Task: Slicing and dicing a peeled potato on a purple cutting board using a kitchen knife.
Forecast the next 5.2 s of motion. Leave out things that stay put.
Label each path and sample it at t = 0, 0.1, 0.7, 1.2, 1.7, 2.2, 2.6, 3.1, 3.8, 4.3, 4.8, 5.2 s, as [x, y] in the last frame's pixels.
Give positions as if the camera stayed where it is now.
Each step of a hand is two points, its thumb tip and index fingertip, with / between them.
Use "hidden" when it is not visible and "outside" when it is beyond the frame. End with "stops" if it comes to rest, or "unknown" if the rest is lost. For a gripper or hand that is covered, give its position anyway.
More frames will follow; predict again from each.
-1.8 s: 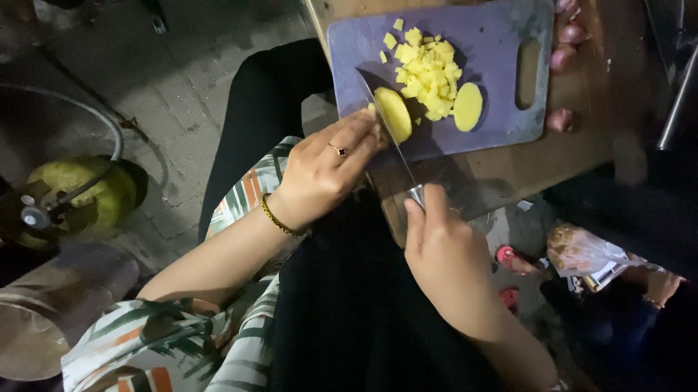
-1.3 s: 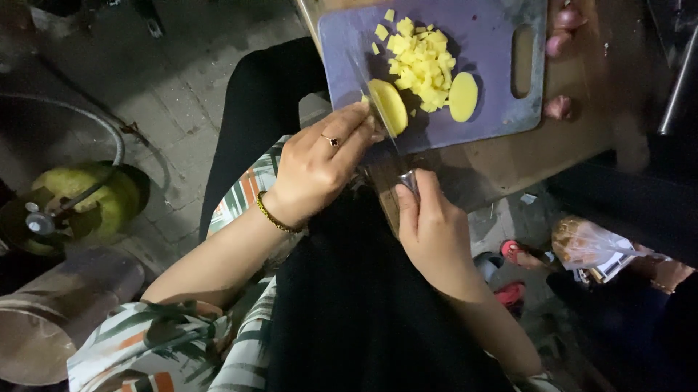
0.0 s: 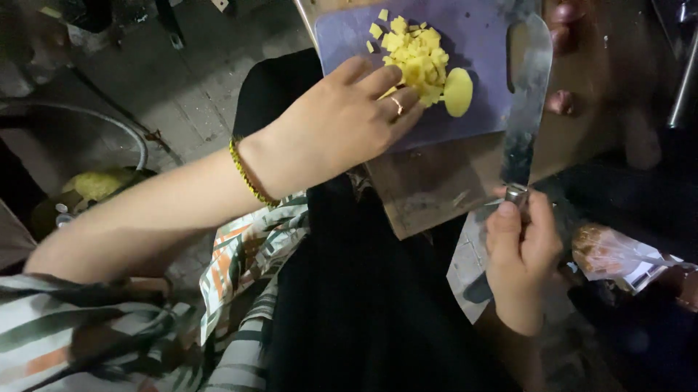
kitchen knife with metal handle: [522, 136] [524, 140] [514, 149] [417, 164] [393, 160] [404, 158] [402, 160] [398, 166] [396, 161] [395, 165] [386, 163] [393, 151]
large peeled potato piece: [390, 91] [393, 92] [373, 105] [356, 118] [350, 114] [356, 112] [359, 115] [360, 112] [363, 109] [357, 115] [364, 110] [358, 114]
left hand: [385, 119]/[414, 97] [382, 116]/[405, 98] [381, 109]/[387, 95] [363, 164]/[331, 79] [351, 157]/[322, 83] [357, 136]/[367, 118] [348, 142]/[363, 116] [352, 137]/[361, 114] [348, 139]/[363, 113] [350, 136]/[362, 115] [349, 137]/[363, 115] [353, 136]/[356, 121]
right hand: [504, 206]/[497, 195] [506, 209]/[498, 197] [502, 212]/[495, 201] [428, 233]/[432, 211] [394, 226]/[407, 200] [405, 225]/[419, 204] [410, 233]/[421, 205] [409, 231]/[418, 207] [413, 213]/[423, 192] [412, 227]/[417, 203] [398, 220]/[410, 194] [406, 209]/[412, 190]

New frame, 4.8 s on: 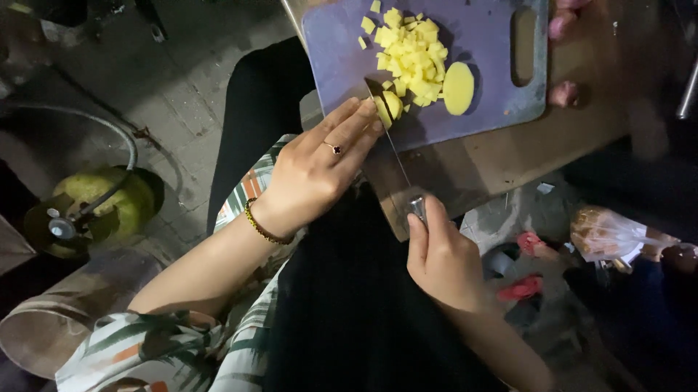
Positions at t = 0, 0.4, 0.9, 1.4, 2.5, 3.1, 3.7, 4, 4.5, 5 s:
kitchen knife with metal handle: [400, 163] [408, 151] [404, 162] [393, 162] [416, 154] [396, 167] [389, 161] [390, 160] [398, 160] [421, 140]
large peeled potato piece: [378, 112] [372, 116] [368, 117] [371, 116] [370, 115] [364, 118] [366, 112] [365, 104] [369, 101] [364, 116]
left hand: [362, 140]/[377, 118] [367, 140]/[370, 124] [367, 140]/[368, 126] [366, 142]/[367, 126] [377, 131]/[374, 112] [372, 133]/[366, 131] [366, 134]/[370, 129] [369, 125]/[387, 111] [368, 117]/[383, 98] [378, 129]/[373, 121]
right hand: [414, 222]/[427, 195] [423, 211]/[429, 191] [423, 227]/[425, 207] [409, 216]/[418, 196] [428, 211]/[430, 200] [413, 226]/[419, 207] [400, 211]/[416, 194] [404, 207]/[420, 190] [413, 205]/[432, 190] [437, 205]/[442, 190]

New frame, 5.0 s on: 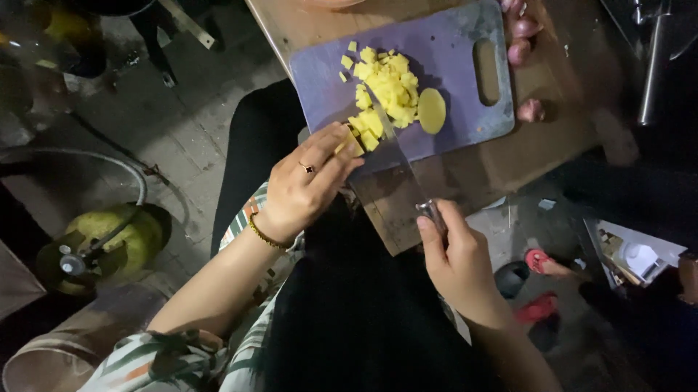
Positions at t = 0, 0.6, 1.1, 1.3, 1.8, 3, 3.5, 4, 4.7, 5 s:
kitchen knife with metal handle: [404, 161] [383, 185] [376, 182] [373, 184] [378, 180] [387, 176] [398, 172] [404, 167] [405, 153] [408, 156]
left hand: [361, 153]/[356, 147] [349, 157]/[341, 154] [347, 160]/[347, 148] [352, 157]/[347, 154] [348, 157]/[358, 147] [350, 161]/[356, 128] [348, 162]/[369, 119] [346, 163]/[379, 118] [347, 164]/[381, 117] [346, 161]/[369, 112]
right hand: [423, 221]/[427, 206] [403, 241]/[410, 221] [395, 236]/[403, 221] [384, 230]/[399, 216] [391, 229]/[402, 216] [404, 228]/[409, 214] [411, 222]/[419, 204] [422, 216]/[434, 193] [425, 222]/[417, 203] [426, 219]/[438, 196]

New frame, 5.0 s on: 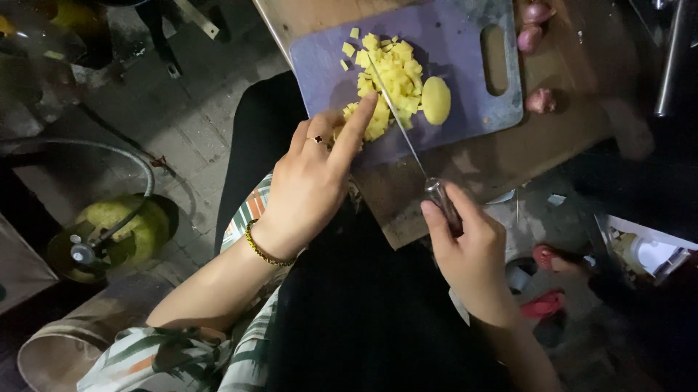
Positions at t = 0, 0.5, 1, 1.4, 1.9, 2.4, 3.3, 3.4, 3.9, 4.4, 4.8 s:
kitchen knife with metal handle: [410, 144] [394, 144] [400, 149] [410, 157] [391, 177] [391, 174] [384, 177] [383, 176] [383, 175] [386, 176] [384, 183]
left hand: [345, 149]/[369, 96] [351, 155]/[390, 107] [347, 147]/[390, 94] [358, 138]/[353, 129] [354, 143]/[351, 135] [341, 145]/[331, 124] [347, 143]/[346, 131] [349, 145]/[346, 133] [348, 145]/[344, 145] [345, 151]/[345, 151] [346, 146]/[340, 155]
right hand: [428, 209]/[440, 186] [421, 192]/[433, 164] [431, 200]/[444, 176] [427, 218]/[434, 202] [411, 230]/[419, 212] [408, 230]/[420, 212] [401, 231]/[411, 215] [400, 230]/[410, 214] [400, 232]/[409, 217] [402, 235]/[412, 217] [399, 241]/[413, 221]

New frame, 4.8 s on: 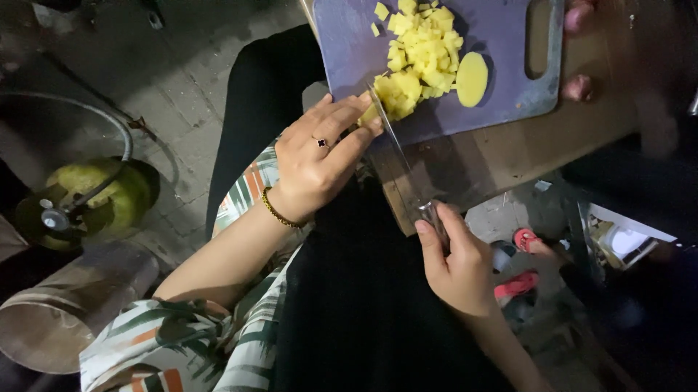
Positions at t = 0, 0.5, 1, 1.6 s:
kitchen knife with metal handle: [406, 164] [396, 152] [402, 148] [403, 160]
right hand: [418, 226]/[433, 207] [412, 213]/[422, 201] [417, 211]/[425, 201] [421, 224]/[425, 211]

